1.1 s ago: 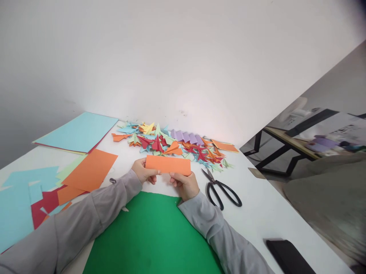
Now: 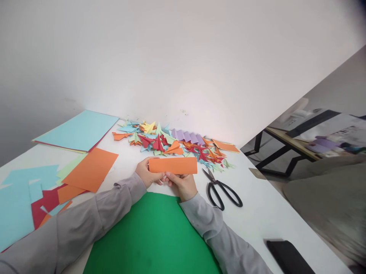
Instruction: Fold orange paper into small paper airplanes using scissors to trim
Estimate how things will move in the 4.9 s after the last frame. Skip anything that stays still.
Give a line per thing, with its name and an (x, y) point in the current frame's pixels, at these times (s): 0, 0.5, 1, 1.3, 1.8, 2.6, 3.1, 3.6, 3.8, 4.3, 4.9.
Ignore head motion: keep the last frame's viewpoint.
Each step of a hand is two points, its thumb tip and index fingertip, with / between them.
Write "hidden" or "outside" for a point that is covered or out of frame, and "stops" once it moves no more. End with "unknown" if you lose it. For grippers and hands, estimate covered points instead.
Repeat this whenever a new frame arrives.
orange paper sheet with a centre crease: (173, 165) (179, 164) (181, 162) (176, 163) (172, 164) (159, 155) (166, 164) (165, 161) (162, 160) (161, 157) (156, 164)
left hand: (169, 175)/(159, 160) (163, 170)/(156, 158) (161, 168)/(155, 159) (168, 173)/(162, 166) (164, 168)/(160, 166) (153, 161)/(148, 159) (158, 170)/(153, 167) (158, 168)/(152, 164) (156, 165)/(151, 161) (148, 153)/(145, 155) (153, 153)/(147, 151)
right hand: (165, 173)/(166, 178) (172, 168)/(174, 171) (174, 167)/(175, 169) (170, 170)/(171, 174) (169, 171)/(172, 174) (186, 166)/(190, 172) (168, 174)/(171, 164) (175, 171)/(177, 165) (176, 170)/(178, 167) (175, 169)/(177, 168) (166, 179)/(164, 177)

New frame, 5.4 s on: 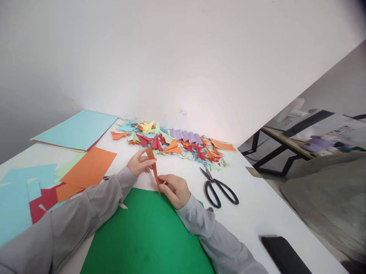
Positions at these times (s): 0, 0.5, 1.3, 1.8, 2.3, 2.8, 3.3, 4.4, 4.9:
orange paper sheet with a centre crease: (154, 168) (156, 171) (157, 171) (159, 172) (156, 178) (158, 179) (163, 184) (163, 189) (163, 189)
left hand: (156, 161)/(148, 148) (159, 164)/(152, 149) (159, 169)/(151, 149) (151, 168)/(152, 149) (155, 163)/(155, 160) (157, 165)/(157, 159) (154, 170)/(159, 162) (156, 166)/(157, 168) (155, 166)/(155, 167)
right hand: (160, 185)/(154, 180) (156, 179)/(155, 182) (161, 175)/(158, 180) (168, 173)/(167, 178) (167, 172)/(167, 170) (168, 168)/(168, 169) (170, 172)/(169, 166) (168, 172)/(162, 165) (171, 173)/(161, 167)

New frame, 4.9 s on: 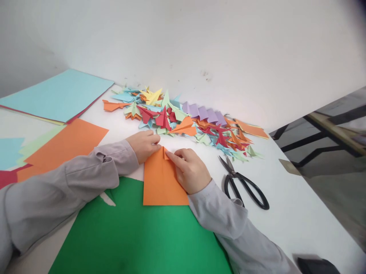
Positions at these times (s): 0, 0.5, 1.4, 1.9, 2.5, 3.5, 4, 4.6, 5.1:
right hand: (177, 160)/(163, 152) (175, 160)/(163, 154) (174, 164)/(162, 155) (173, 164)/(161, 156) (173, 164)/(161, 156) (172, 164)/(161, 155) (172, 163)/(162, 154) (171, 164)/(162, 155) (174, 170)/(166, 156)

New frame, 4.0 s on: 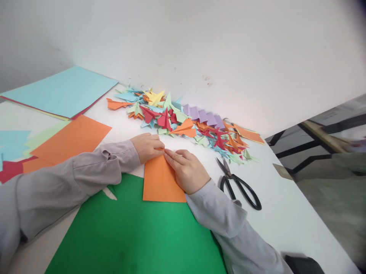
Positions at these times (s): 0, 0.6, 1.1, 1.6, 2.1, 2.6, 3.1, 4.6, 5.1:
orange paper sheet with a centre crease: (162, 178) (163, 178) (160, 178) (157, 181) (159, 185) (160, 186) (162, 183) (157, 172) (160, 174)
left hand: (160, 152)/(162, 153) (160, 152)/(161, 154) (159, 152)/(160, 154) (167, 164)/(170, 156) (170, 164)/(170, 157) (170, 164)/(170, 155) (170, 164)/(167, 148) (152, 144)/(153, 132) (157, 151)/(166, 139)
right hand: (172, 162)/(163, 153) (172, 162)/(163, 154) (174, 168)/(167, 155) (172, 175)/(170, 162) (166, 171)/(166, 168) (168, 172)/(169, 170) (169, 181)/(172, 176) (165, 157)/(163, 149) (168, 158)/(166, 147)

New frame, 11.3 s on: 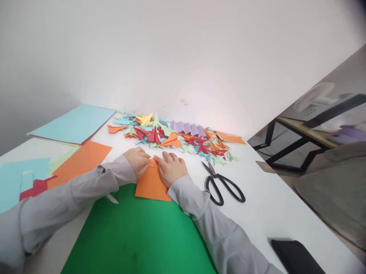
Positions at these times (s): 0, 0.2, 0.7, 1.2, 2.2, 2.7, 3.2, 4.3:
orange paper sheet with a centre crease: (153, 182) (153, 182) (153, 183) (152, 182) (157, 180) (159, 184) (159, 185) (158, 193)
right hand: (158, 164)/(154, 156) (158, 165)/(155, 156) (155, 163)/(154, 157) (157, 163)/(154, 158) (162, 159)/(164, 164) (160, 161)/(162, 165) (157, 164)/(161, 167) (163, 158)/(165, 163)

